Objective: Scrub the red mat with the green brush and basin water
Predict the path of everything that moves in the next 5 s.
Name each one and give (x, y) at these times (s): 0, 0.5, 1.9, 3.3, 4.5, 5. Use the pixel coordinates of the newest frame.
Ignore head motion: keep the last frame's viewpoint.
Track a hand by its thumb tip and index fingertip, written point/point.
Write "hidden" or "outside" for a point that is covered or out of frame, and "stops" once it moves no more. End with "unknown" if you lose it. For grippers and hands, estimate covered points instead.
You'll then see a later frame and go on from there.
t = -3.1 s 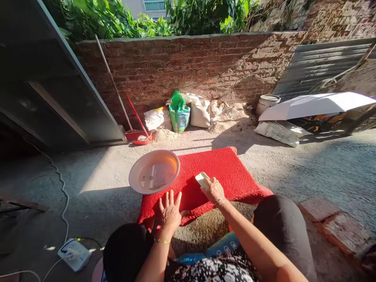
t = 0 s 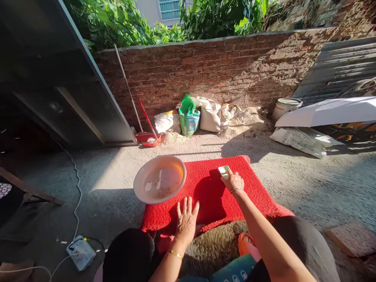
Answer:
pale green scrub brush: (226, 172) (199, 173) (222, 163) (197, 162) (215, 171) (214, 178)
right hand: (222, 178)/(226, 173) (198, 179)/(200, 174) (219, 165)/(223, 164) (197, 167)/(198, 163) (214, 176)/(216, 171) (213, 184)/(215, 178)

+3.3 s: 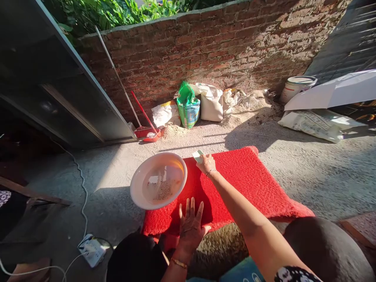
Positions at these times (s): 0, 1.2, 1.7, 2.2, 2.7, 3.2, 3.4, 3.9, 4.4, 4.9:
pale green scrub brush: (199, 157) (219, 166) (219, 174) (235, 174) (252, 180) (261, 191) (261, 193) (281, 194) (281, 189) (267, 187)
right hand: (199, 163)/(200, 158) (219, 172)/(220, 165) (218, 181)/(219, 174) (234, 183)/(235, 176) (249, 187)/(251, 180) (259, 200)/(260, 193) (259, 203)/(258, 195) (278, 203)/(280, 196) (277, 197)/(280, 193) (266, 197)/(267, 191)

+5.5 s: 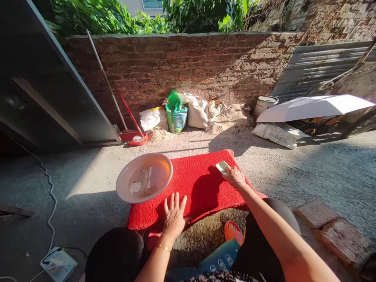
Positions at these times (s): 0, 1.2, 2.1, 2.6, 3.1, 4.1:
pale green scrub brush: (223, 168) (184, 157) (193, 157) (240, 156) (204, 158) (212, 156)
right hand: (224, 176)/(225, 172) (184, 164)/(185, 160) (195, 162)/(196, 159) (236, 159)/(239, 159) (205, 164)/(206, 160) (211, 162)/(213, 158)

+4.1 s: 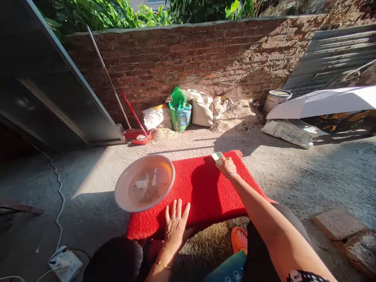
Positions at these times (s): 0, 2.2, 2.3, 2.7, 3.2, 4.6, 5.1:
pale green scrub brush: (218, 157) hidden (257, 164) (259, 169) (266, 189) (282, 214) (218, 220)
left hand: (185, 217)/(188, 204) (193, 221)/(189, 203) (194, 223)/(188, 203) (191, 222)/(188, 203) (192, 221)/(188, 202) (193, 222)/(190, 202) (189, 224)/(189, 203)

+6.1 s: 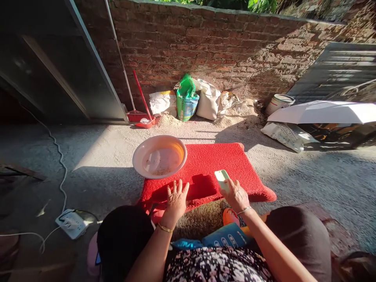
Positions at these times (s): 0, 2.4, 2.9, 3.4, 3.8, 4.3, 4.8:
pale green scrub brush: (223, 180) hidden hidden (199, 144) (231, 145) (230, 147) hidden
left hand: (183, 199)/(187, 184) (191, 194)/(195, 183) unknown

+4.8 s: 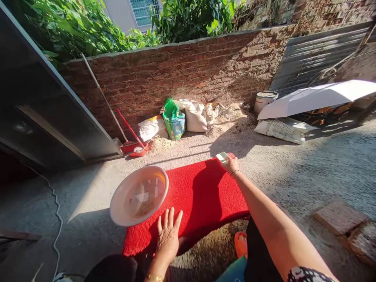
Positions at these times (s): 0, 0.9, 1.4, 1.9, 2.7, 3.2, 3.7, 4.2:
pale green scrub brush: hidden hidden (251, 179) (224, 180) (185, 182) (196, 170) (204, 168) (182, 166)
left hand: (174, 231)/(179, 212) (179, 231)/(180, 212) (183, 233)/(181, 211) (185, 234)/(183, 211) (189, 233)/(186, 211) (192, 233)/(187, 211) (190, 234)/(187, 212) (189, 234)/(186, 213)

